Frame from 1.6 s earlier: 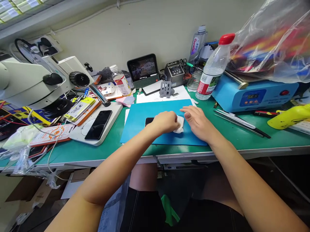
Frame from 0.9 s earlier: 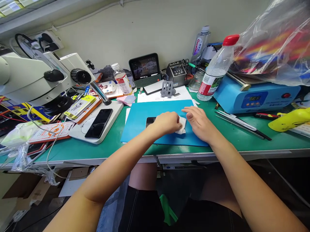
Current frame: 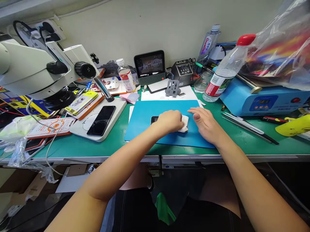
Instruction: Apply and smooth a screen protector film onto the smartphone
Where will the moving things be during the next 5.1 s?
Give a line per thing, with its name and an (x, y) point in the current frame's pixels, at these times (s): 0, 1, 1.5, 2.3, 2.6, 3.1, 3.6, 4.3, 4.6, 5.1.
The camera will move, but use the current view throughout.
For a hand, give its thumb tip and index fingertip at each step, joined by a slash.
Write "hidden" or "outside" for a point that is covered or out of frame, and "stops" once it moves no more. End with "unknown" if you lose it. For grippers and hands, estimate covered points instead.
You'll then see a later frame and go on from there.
white cleaning wipe: (184, 123) (169, 117) (172, 119) (180, 120) (171, 119) (171, 119) (173, 121) (170, 119) (182, 120) (180, 120)
left hand: (180, 123)/(179, 124) (166, 118)/(164, 119) (169, 119)/(168, 120) (176, 120)/(175, 122) (169, 119)/(167, 122) (170, 119)/(168, 122) (171, 119)/(170, 122) (169, 119)/(167, 123) (178, 119)/(178, 121) (176, 119)/(175, 120)

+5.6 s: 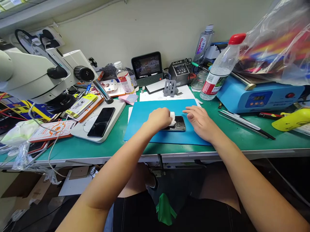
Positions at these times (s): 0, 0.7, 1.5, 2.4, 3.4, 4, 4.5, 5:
white cleaning wipe: (172, 119) (176, 122) (154, 121) (154, 122) (151, 115) (148, 121) stops
silver-edged black smartphone: (168, 124) (168, 124) (168, 124) (168, 124) (168, 124) (162, 123) (165, 124) (163, 118)
left hand: (169, 118)/(168, 121) (173, 121)/(170, 122) (154, 120)/(151, 125) (152, 120)/(149, 125) (158, 120)/(155, 127) (147, 107)/(149, 111) (157, 125)/(163, 112) (161, 130)/(155, 109)
right hand: (188, 114)/(181, 113) (189, 114)/(181, 113) (189, 114)/(181, 112) (189, 113)/(180, 113) (186, 115)/(179, 114) (160, 129)/(158, 117) (161, 129)/(160, 120) (163, 125)/(160, 113)

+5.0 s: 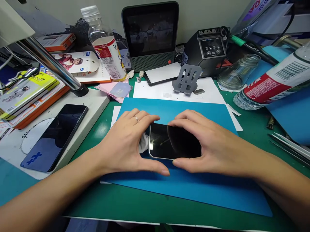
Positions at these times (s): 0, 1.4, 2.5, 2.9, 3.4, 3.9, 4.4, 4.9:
silver-edged black smartphone: (174, 142) (162, 150) (160, 150) (160, 146) (165, 138) (167, 140) (161, 136) (162, 137)
left hand: (170, 176)/(161, 121) (181, 203)/(180, 104) (164, 162)/(158, 88) (159, 149)/(154, 89) (157, 149)/(152, 90) (156, 149)/(150, 88) (152, 144)/(147, 86) (152, 146)/(146, 86)
right hand: (175, 160)/(168, 130) (200, 230)/(176, 117) unknown

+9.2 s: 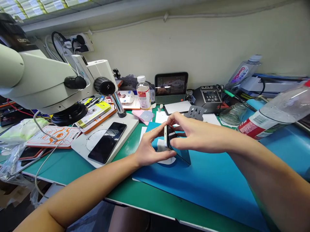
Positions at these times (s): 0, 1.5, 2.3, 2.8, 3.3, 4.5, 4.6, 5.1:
left hand: (177, 156)/(172, 119) (176, 155)/(171, 125) stops
right hand: (174, 143)/(169, 129) (170, 149)/(172, 131) (170, 149)/(171, 131) (170, 150)/(172, 131) (171, 151)/(170, 130) stops

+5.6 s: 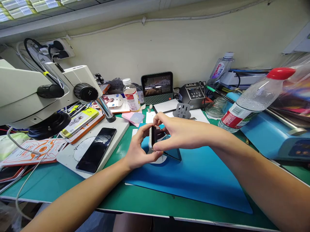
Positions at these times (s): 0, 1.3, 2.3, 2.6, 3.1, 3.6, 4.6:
silver-edged black smartphone: (165, 144) (164, 144) (166, 145) (174, 154) (177, 159) (177, 163) (181, 165)
clear screen protector: hidden hidden (175, 123) (213, 123) (191, 136) (185, 137) (186, 137)
left hand: (164, 153)/(156, 125) (163, 153)/(156, 124) (164, 150)/(156, 128) (169, 165)/(164, 138) (168, 173)/(168, 145) (166, 174)/(168, 149) (169, 175)/(170, 154)
right hand: (159, 149)/(158, 131) (159, 149)/(158, 130) (166, 122)/(167, 97) (221, 121)/(219, 106) (214, 147)/(210, 131) (200, 146)/(204, 129) (198, 148)/(197, 133)

